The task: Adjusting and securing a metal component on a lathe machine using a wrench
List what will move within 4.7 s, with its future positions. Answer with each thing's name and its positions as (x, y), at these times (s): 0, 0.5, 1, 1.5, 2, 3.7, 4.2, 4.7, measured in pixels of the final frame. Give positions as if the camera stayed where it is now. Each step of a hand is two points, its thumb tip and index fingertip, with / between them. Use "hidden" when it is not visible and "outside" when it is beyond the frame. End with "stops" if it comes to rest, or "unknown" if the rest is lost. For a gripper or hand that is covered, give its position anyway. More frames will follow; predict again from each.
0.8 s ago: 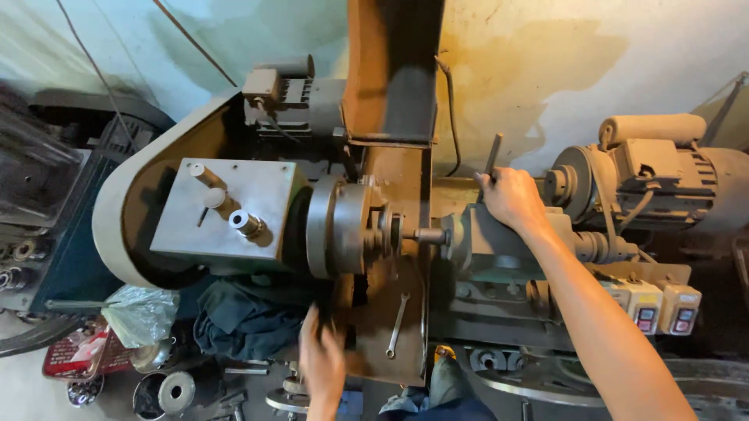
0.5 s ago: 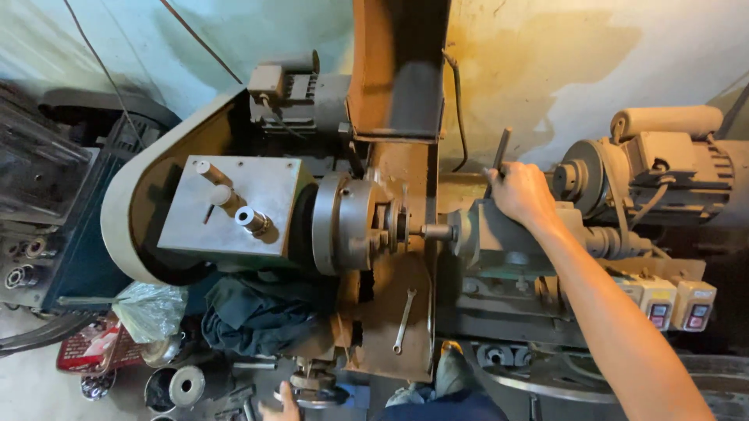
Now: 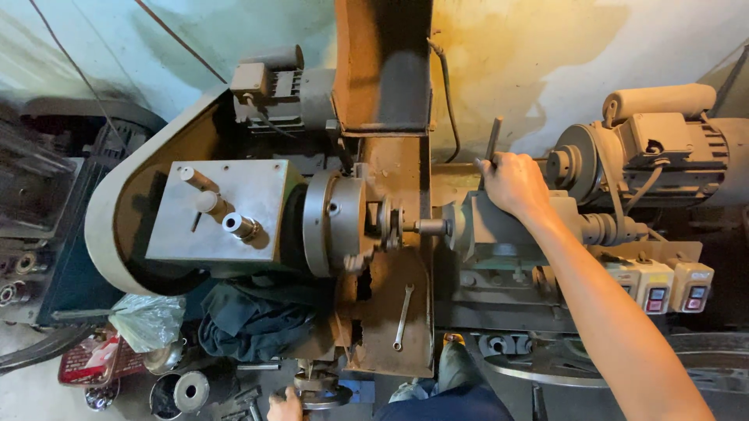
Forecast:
T-handle chuck wrench: (489, 153) (476, 159) (476, 163) (479, 158) (476, 159) (481, 157) (480, 152) (476, 157)
left hand: (289, 383)/(280, 399) (336, 167)/(321, 174) (324, 271)/(311, 260) unknown
right hand: (484, 162)/(492, 176) (471, 168)/(482, 178) stops

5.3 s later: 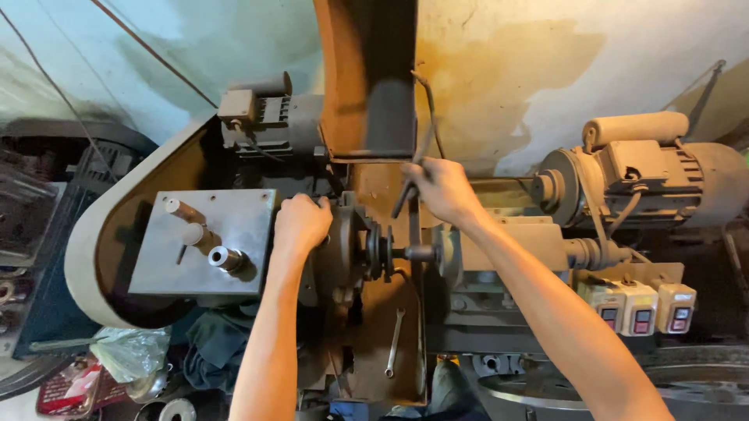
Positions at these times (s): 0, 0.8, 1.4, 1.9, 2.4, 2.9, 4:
T-handle chuck wrench: (414, 168) (399, 167) (486, 177) stops
left hand: (319, 199)/(309, 211) (325, 201)/(308, 211) (317, 309)/(288, 298) (314, 266)/(291, 248) unknown
right hand: (405, 167)/(417, 188) (390, 173)/(396, 192) (478, 184)/(491, 204) (482, 188)/(491, 202) (480, 188)/(488, 204) (475, 190)/(486, 204) (475, 184)/(491, 201)

